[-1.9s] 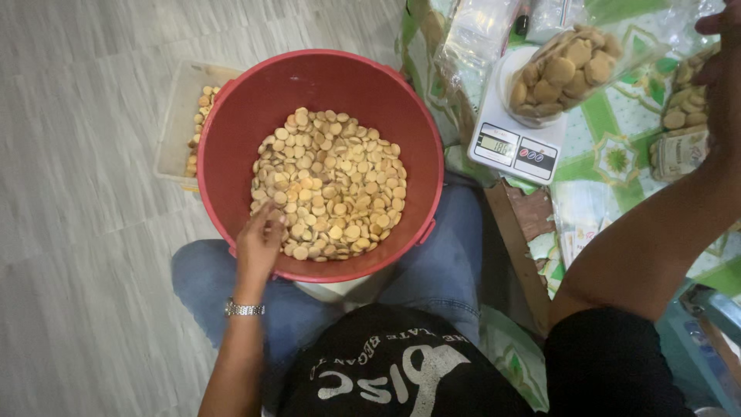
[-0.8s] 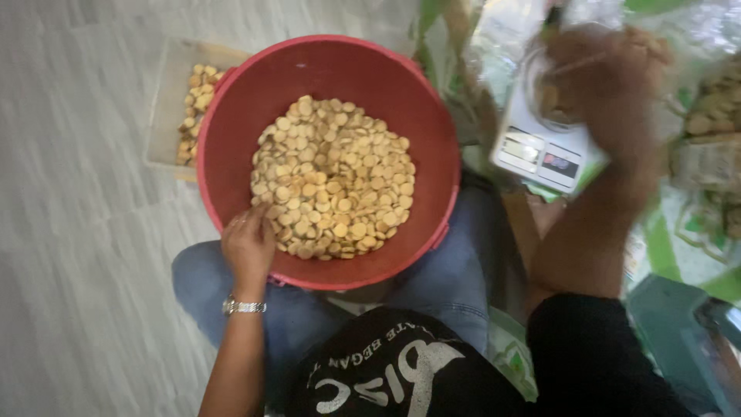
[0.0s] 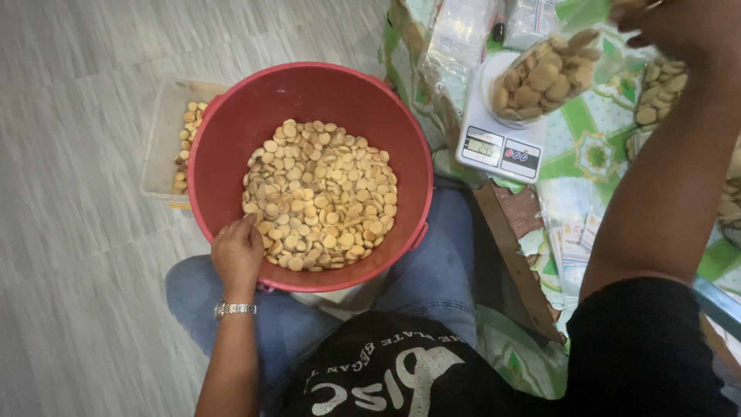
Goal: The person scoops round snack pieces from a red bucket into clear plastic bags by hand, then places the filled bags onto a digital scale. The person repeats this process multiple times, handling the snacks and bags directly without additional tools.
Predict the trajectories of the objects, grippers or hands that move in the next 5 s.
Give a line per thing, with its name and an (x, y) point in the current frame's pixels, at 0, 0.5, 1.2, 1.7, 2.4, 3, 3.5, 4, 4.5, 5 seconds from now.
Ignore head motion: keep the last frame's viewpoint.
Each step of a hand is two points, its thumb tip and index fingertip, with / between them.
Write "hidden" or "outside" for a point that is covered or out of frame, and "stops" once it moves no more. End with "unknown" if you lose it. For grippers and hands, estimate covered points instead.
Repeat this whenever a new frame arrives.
clear plastic snack bag: (544, 78) (544, 78) (544, 78) (544, 78) (711, 200) (717, 185) (717, 185) hidden hidden hidden
clear plastic snack bag with label: (571, 229) (571, 229) (571, 229) (571, 229) (571, 229) (578, 230) (498, 188) (307, 215) (300, 207) (320, 198)
left hand: (252, 227)/(254, 216) (252, 227)/(255, 216) (251, 225)/(254, 216) (252, 225)/(254, 216) (260, 222)/(260, 212) (261, 220)/(263, 212) (301, 203)/(289, 180) (256, 182)/(281, 195) (244, 158)/(269, 187) (297, 179)/(312, 189)
right hand: (615, 16)/outside (618, 10)/(623, 8) (593, 30)/(618, 8) (612, 62)/(632, 17) outside (594, 207)/(614, 226) (519, 179)/(519, 155) (289, 203)/(306, 214) (284, 169)/(292, 185) (312, 170)/(320, 183)

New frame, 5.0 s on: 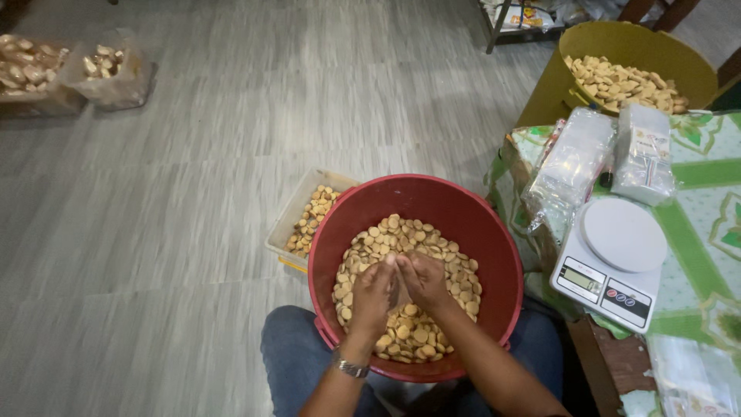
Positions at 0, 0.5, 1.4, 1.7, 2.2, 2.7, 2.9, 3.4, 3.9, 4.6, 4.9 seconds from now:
clear plastic snack bag with label: (398, 284) (410, 305) (411, 307) (411, 307) (409, 310) (395, 278) (390, 277) (391, 256) (384, 260) (410, 298) (403, 295)
left hand: (387, 263)/(398, 275) (404, 292)/(402, 301) (407, 294)/(410, 297) (404, 294)/(407, 302) (404, 296)/(408, 298) (394, 288)/(395, 286) (391, 282)/(392, 286) (373, 286)/(384, 277) (376, 297)/(394, 258) (371, 254)/(376, 243) (378, 254)/(392, 256)
right hand: (402, 258)/(405, 271) (415, 269)/(422, 287) (415, 267)/(419, 285) (414, 268)/(417, 287) (414, 268)/(418, 287) (396, 280)/(402, 270) (403, 282)/(401, 275) (408, 283)/(397, 279) (409, 293)/(401, 285) (393, 292)/(384, 290) (397, 295)/(390, 293)

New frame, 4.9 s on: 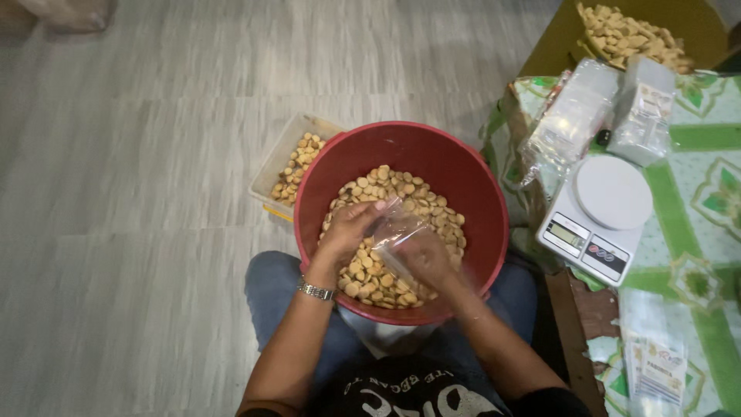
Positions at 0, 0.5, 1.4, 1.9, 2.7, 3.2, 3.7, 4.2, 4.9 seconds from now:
clear plastic snack bag with label: (405, 246) (404, 260) (431, 258) (434, 249) (403, 232) (373, 218) (354, 224) (359, 220) (356, 216)
left hand: (380, 204)/(393, 208) (374, 219)/(384, 202) (390, 220)/(397, 224) (388, 227)/(388, 202) (360, 227)/(343, 209) (360, 225)/(369, 200) (340, 235)/(344, 211) stops
right hand: (397, 247)/(389, 245) (384, 249)/(375, 239) (402, 249)/(398, 235) (423, 238)/(394, 238) (443, 239)/(438, 218) (413, 201)/(405, 192) (423, 239)/(444, 232) (410, 241)/(423, 243) (394, 243)/(390, 258)

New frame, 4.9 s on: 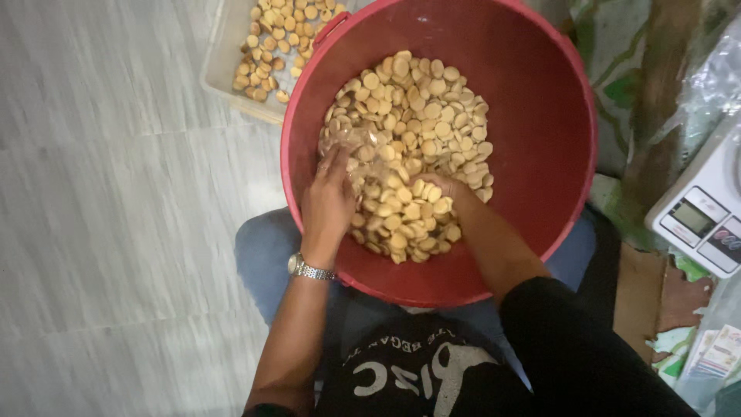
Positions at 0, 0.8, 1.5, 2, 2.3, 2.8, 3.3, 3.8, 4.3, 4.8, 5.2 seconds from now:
clear plastic snack bag with label: (359, 156) (379, 154) (363, 159) (360, 144) (364, 135) (366, 137) (367, 142) (371, 141) (366, 130) (373, 159) (380, 173)
handful of round snack pieces: (417, 206) (404, 164) hidden hidden hidden hidden hidden hidden hidden hidden hidden
handful of round snack pieces: hidden hidden hidden (403, 204) (415, 185) (386, 155) hidden hidden hidden hidden hidden
left hand: (344, 180)/(346, 145) (375, 185)/(370, 135) (351, 172)/(347, 128) (358, 163)/(340, 119) (368, 162)/(339, 116) (357, 163)/(351, 113) (352, 165)/(343, 120) (359, 165)/(345, 115) (365, 155)/(343, 110) (358, 195)/(351, 147) (357, 188)/(355, 154)
right hand: (406, 170)/(400, 184) (413, 152)/(403, 130) (399, 169)/(409, 171) (395, 160)/(393, 165) (410, 144)/(395, 150) (411, 120)/(392, 121) (397, 209)/(417, 180) (404, 182)/(401, 144) (444, 151)/(436, 137) (396, 190)/(396, 183) (405, 199)/(399, 198)

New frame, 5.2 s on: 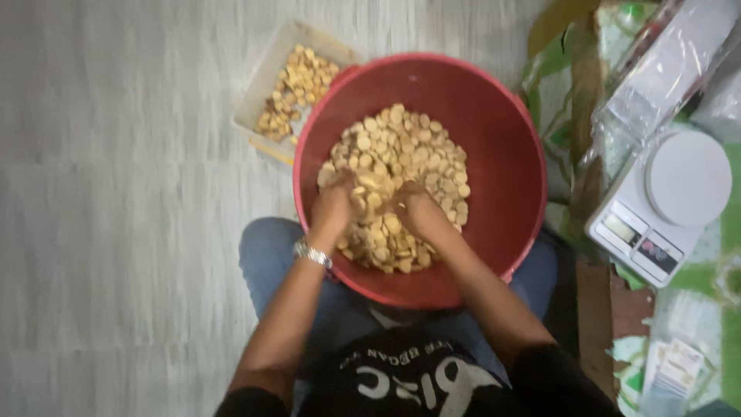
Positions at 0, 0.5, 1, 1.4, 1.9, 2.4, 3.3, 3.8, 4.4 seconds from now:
clear plastic snack bag with label: (373, 195) (366, 193) (379, 179) (496, 146) outside (728, 157) stops
left hand: (353, 196)/(353, 168) (363, 199)/(352, 170) (367, 191)/(361, 157) (506, 150)/(538, 96) outside (615, 143)/(608, 97) (352, 198)/(351, 181) (347, 190)/(346, 174) (357, 189)/(355, 174)
right hand: (392, 206)/(387, 205) (362, 203)/(361, 186) (407, 208)/(397, 186) (575, 182)/(566, 176) outside outside outside outside outside

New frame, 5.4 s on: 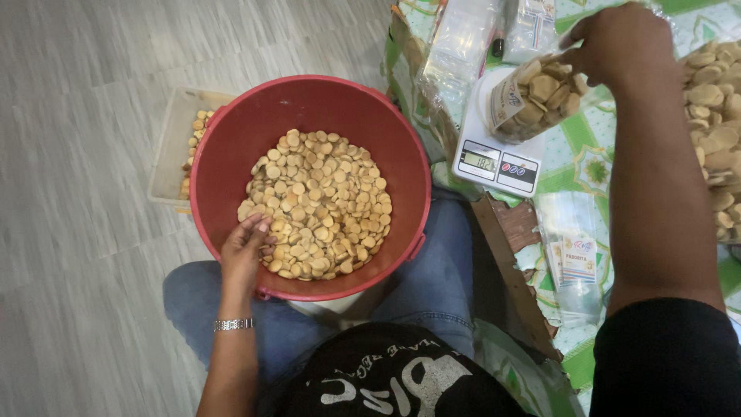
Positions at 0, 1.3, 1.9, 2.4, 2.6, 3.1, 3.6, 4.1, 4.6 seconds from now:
clear plastic snack bag with label: (537, 97) (678, 108) (624, 131) (624, 131) (624, 131) hidden hidden hidden hidden
clear plastic snack bag with label: (572, 255) (572, 255) (573, 248) (638, 226) (419, 194) (273, 173) (258, 172) (297, 210) (300, 213)
left hand: (264, 225)/(262, 215) (284, 229)/(283, 219) (278, 233)/(277, 224) (250, 216)/(250, 205) (317, 201)/(298, 168) (235, 146)/(266, 166) (223, 133)/(252, 155) (267, 179)/(274, 186) (287, 202)/(295, 203)
right hand: (567, 58)/(574, 46) (713, 108)/outside (597, 232)/(607, 229) (662, 224)/(669, 215) (469, 199)/(471, 176) (266, 134)/(275, 145) (260, 141)/(274, 152) (283, 169)/(302, 182) (295, 175)/(313, 189)

